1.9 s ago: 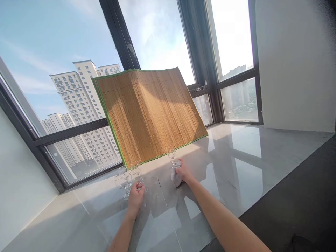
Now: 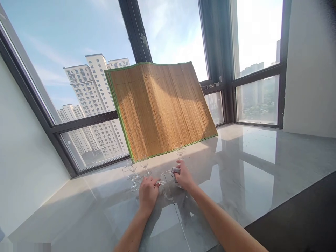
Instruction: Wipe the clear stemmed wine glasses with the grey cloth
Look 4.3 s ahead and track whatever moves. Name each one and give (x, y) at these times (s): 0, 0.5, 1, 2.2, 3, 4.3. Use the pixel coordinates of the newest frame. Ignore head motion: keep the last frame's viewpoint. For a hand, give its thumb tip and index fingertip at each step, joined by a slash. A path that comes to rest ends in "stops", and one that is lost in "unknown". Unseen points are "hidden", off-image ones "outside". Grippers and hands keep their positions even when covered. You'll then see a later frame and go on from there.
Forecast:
grey cloth: (175, 174) (174, 172) (177, 172) (173, 167) (175, 164) (176, 179)
right hand: (174, 172)/(176, 163) (174, 176)/(173, 166) (175, 173)/(177, 161) (174, 171)/(172, 162) (176, 167)/(178, 157) (174, 181)/(169, 169)

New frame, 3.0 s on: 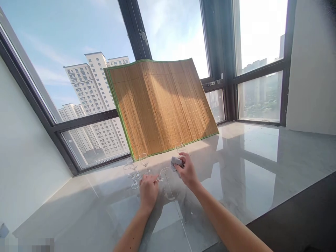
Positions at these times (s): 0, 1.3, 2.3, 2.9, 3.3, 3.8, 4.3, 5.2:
grey cloth: (176, 162) (177, 178) (173, 189) (175, 171) (184, 171) (186, 174) (186, 170) (187, 163)
clear stemmed wine glass: (164, 175) (167, 179) (163, 172) (169, 167) (185, 160) stops
clear stemmed wine glass: (131, 173) (131, 173) (131, 173) (131, 173) (131, 174) (141, 170) (149, 169) (151, 171)
right hand: (177, 165)/(179, 156) (175, 179)/(170, 168) (168, 186)/(165, 169) (176, 175)/(174, 160) (186, 168)/(191, 155) (186, 170)/(191, 157) (187, 166)/(197, 155) (187, 162)/(194, 152)

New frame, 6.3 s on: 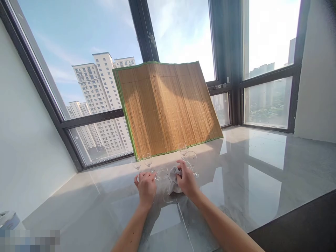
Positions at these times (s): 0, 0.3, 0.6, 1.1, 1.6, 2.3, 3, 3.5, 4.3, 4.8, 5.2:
grey cloth: (175, 180) (175, 187) (175, 187) (174, 181) (173, 180) (173, 180) (172, 184) (171, 186) (168, 189) (171, 187) (174, 183)
clear stemmed wine glass: (162, 175) (166, 178) (166, 177) (166, 176) (167, 176) (168, 177) (165, 178) (153, 168) (153, 168) (154, 172) (164, 166)
left hand: (152, 179)/(158, 174) (155, 178)/(163, 174) (156, 177)/(162, 173) (156, 178)/(161, 174) (158, 177)/(162, 172) (157, 180)/(164, 175) (159, 179)/(163, 179) (158, 172)/(159, 174) (163, 174)/(164, 178) (160, 180)/(160, 183) (168, 177)/(167, 179)
right hand: (180, 175)/(176, 163) (176, 181)/(173, 167) (174, 177)/(178, 164) (175, 172)/(174, 166) (172, 173)/(177, 165) (177, 171)/(177, 167) (172, 178)/(171, 168) (173, 180)/(171, 167) (170, 185)/(168, 168) (175, 181)/(169, 169) (178, 182)/(172, 168)

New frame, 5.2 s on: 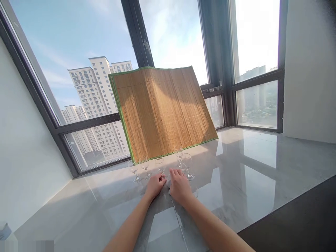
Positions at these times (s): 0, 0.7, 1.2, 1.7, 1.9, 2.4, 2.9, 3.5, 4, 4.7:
grey cloth: (170, 185) (170, 183) (171, 187) (170, 185) (170, 183) (170, 180) (169, 184) (161, 176) (157, 175) (167, 181)
clear stemmed wine glass: (160, 169) (166, 160) stops
clear stemmed wine glass: (144, 166) (144, 166) (144, 166) (148, 168) (148, 174) (153, 172) (153, 171) (146, 170) (153, 174) (164, 181)
left hand: (165, 180)/(164, 182) (161, 167)/(164, 167) (147, 171)/(140, 169) (152, 171)/(153, 173) (154, 178)/(154, 179) (155, 179)/(156, 179) (156, 179)/(156, 179) (152, 176)/(153, 181) unknown
right hand: (174, 185)/(168, 171) (174, 187)/(169, 171) (173, 189)/(169, 174) (172, 190)/(169, 172) (176, 187)/(169, 171) (177, 185)/(169, 171) (173, 188)/(169, 175) (168, 183)/(165, 161) (165, 183)/(160, 164) (176, 188)/(169, 171)

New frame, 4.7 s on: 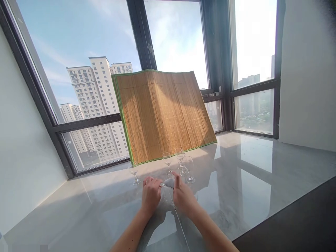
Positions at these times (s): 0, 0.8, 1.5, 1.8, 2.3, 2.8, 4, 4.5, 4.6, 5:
grey cloth: (170, 183) (175, 182) (176, 182) (176, 185) (181, 174) (183, 178) (181, 175) (188, 172) (189, 171) (192, 169)
clear stemmed wine glass: (166, 183) (167, 182) (168, 183) (171, 184) (169, 178) (168, 180) (165, 180) (166, 178) (167, 177) (171, 168)
left hand: (160, 185)/(164, 185) (155, 183)/(162, 180) (159, 183)/(164, 181) (162, 185)/(166, 185) (161, 184)/(164, 181) (160, 182)/(163, 179) (170, 186)/(168, 193) (171, 191)/(170, 196) (173, 191)/(171, 198) (176, 197)/(177, 188)
right hand: (179, 191)/(172, 173) (180, 190)/(177, 172) (178, 184)/(179, 168) (181, 188)/(177, 171) (181, 176)/(185, 165) (185, 180)/(182, 168) (180, 175)/(182, 170) (188, 171)/(189, 168) (189, 170)/(191, 167) (192, 169)/(195, 166)

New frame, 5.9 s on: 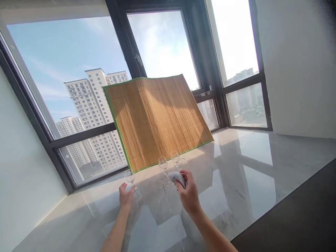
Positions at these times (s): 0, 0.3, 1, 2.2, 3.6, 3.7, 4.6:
grey cloth: (178, 178) (176, 181) (172, 185) (171, 192) (173, 184) (174, 184) (211, 171)
clear stemmed wine glass: (130, 180) (134, 182) (166, 186) (165, 190) (161, 184) (162, 184) (167, 182)
left hand: (133, 185)/(127, 183) (139, 188)/(137, 187) (160, 191)/(163, 194) (157, 190)/(163, 187) (168, 191)/(167, 198) unknown
right hand: (177, 179)/(179, 173) (176, 182)/(178, 175) (174, 186)/(174, 176) (170, 193)/(172, 178) (174, 185)/(175, 175) (174, 185)/(175, 175) (208, 167)/(216, 165)

